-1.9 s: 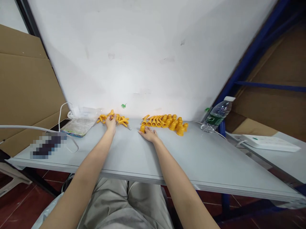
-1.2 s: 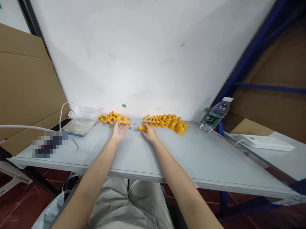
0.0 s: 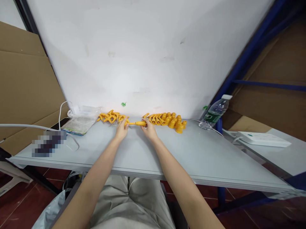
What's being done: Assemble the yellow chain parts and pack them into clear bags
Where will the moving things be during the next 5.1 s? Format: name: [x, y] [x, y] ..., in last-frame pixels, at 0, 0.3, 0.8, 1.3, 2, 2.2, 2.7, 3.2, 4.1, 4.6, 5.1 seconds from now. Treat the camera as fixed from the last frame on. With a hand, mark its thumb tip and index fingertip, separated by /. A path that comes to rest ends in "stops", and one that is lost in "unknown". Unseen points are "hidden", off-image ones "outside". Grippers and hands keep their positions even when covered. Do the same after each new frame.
right hand: [141, 126]/[140, 119] [142, 126]/[141, 116] [141, 126]/[140, 120] [142, 119]/[143, 129] [144, 117]/[145, 128] [145, 117]/[144, 128] [142, 124]/[141, 123] [141, 121]/[142, 125] [142, 118]/[142, 124] [143, 118]/[143, 125] [143, 121]/[140, 123]

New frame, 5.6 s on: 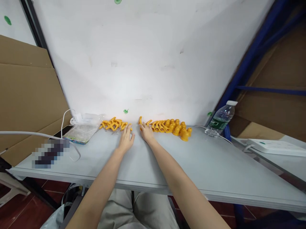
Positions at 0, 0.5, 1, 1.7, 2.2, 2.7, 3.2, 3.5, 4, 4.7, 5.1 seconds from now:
yellow T-shaped stem with screw: [140, 120] [143, 122] [144, 123] stops
yellow plastic socket cup: hidden hidden hidden hidden [171, 133] [150, 132] [149, 132] [148, 133] [147, 133] [141, 132] [142, 131]
yellow T-shaped stem with screw: hidden hidden hidden hidden hidden hidden [120, 122] [121, 116] [125, 131] stops
left hand: [133, 133]/[133, 124] [133, 134]/[134, 126] [133, 135]/[135, 127] [134, 136]/[136, 129] [122, 134]/[122, 125] [126, 131]/[128, 124] [124, 127]/[129, 125] [121, 120]/[118, 114] [122, 129]/[121, 126] [119, 130]/[119, 126] [118, 130]/[118, 126]
right hand: [141, 129]/[139, 125] [144, 129]/[144, 127] [143, 129]/[142, 127] [183, 131]/[197, 129] [168, 134]/[172, 133] [146, 135]/[149, 135] [146, 135]/[148, 134] [146, 135]/[148, 134] [145, 135]/[147, 134] [139, 135]/[141, 130] [141, 134]/[143, 129]

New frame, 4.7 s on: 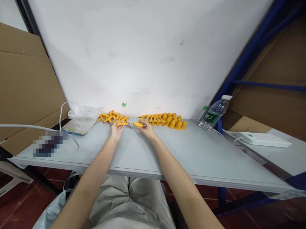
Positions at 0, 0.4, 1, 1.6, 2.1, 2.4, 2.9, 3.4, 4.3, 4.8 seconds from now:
yellow T-shaped stem with screw: [122, 124] [121, 123] [129, 124] stops
left hand: [117, 123]/[117, 119] [116, 123]/[115, 119] [126, 122]/[123, 117] [125, 125]/[126, 118] [127, 124]/[126, 119] stops
right hand: [137, 128]/[138, 123] [138, 126]/[140, 122] [137, 125]/[139, 121] [139, 123]/[140, 128] [140, 122]/[140, 122] [142, 120]/[143, 128] [142, 121]/[142, 125] [140, 122]/[140, 122] [142, 117]/[142, 124] [141, 118]/[142, 124]

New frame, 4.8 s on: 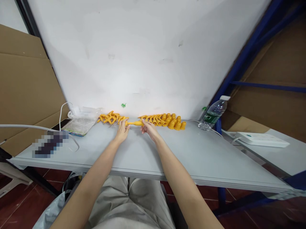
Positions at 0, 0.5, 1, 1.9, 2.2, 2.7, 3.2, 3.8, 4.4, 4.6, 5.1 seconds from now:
yellow T-shaped stem with screw: [130, 123] [130, 123] [131, 117] [138, 116] stops
yellow plastic socket cup: [172, 125] [172, 125] [172, 125] [172, 125] [172, 125] [172, 124] [171, 124] [159, 116] [143, 119] [142, 120] [141, 121]
left hand: [130, 124]/[128, 119] [131, 126]/[129, 119] [125, 121]/[121, 114] [128, 124]/[126, 118] [128, 124]/[126, 119] [128, 125]/[127, 120] [128, 126]/[127, 120] [119, 124]/[119, 119] [123, 125]/[126, 124] [122, 124]/[126, 125] [121, 122]/[123, 120]
right hand: [141, 118]/[141, 124] [141, 118]/[141, 125] [141, 119]/[140, 121] [134, 122]/[135, 119] [149, 120]/[153, 112] [167, 125]/[171, 120] [165, 127]/[168, 125] [157, 119]/[158, 115] [142, 123]/[145, 120] [141, 123]/[144, 119] [139, 123]/[141, 120]

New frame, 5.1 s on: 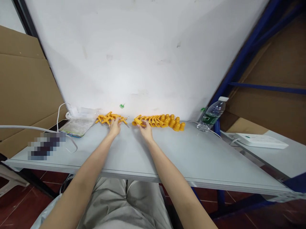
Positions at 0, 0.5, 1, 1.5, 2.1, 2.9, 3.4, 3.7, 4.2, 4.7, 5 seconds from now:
yellow T-shaped stem with screw: [118, 121] [120, 126] [120, 126] [124, 125] stops
left hand: [119, 123]/[121, 120] [117, 127]/[119, 125] [117, 127]/[119, 125] [120, 127]/[122, 124] [124, 126]/[126, 124] stops
right hand: [137, 124]/[140, 120] [136, 127]/[137, 122] [137, 127]/[136, 122] [135, 127]/[134, 121] [138, 121]/[140, 130] [138, 119]/[140, 129] [140, 120]/[138, 121] [138, 123]/[136, 121] [138, 122]/[137, 123] [138, 120]/[138, 126] [138, 120]/[140, 127]

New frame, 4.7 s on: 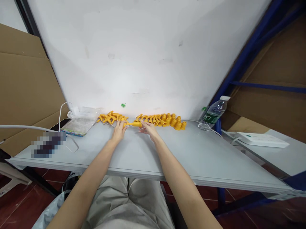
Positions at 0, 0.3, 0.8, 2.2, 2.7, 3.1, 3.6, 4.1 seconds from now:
yellow T-shaped stem with screw: [128, 125] [128, 125] [128, 124] [135, 117] stops
yellow plastic socket cup: [178, 126] [178, 126] [178, 126] [178, 126] [177, 124] [177, 125] [165, 126] [151, 123]
left hand: [127, 126]/[127, 123] [128, 126]/[127, 123] [127, 126]/[127, 123] [123, 127]/[125, 119] [123, 128]/[124, 120] [121, 127]/[122, 120] [121, 128]/[122, 121] [123, 125]/[128, 122]
right hand: [139, 119]/[140, 125] [140, 119]/[141, 126] [140, 120]/[140, 126] [135, 119]/[135, 114] [173, 127]/[179, 121] [170, 128]/[173, 126] [158, 133]/[161, 127] [146, 130]/[145, 127]

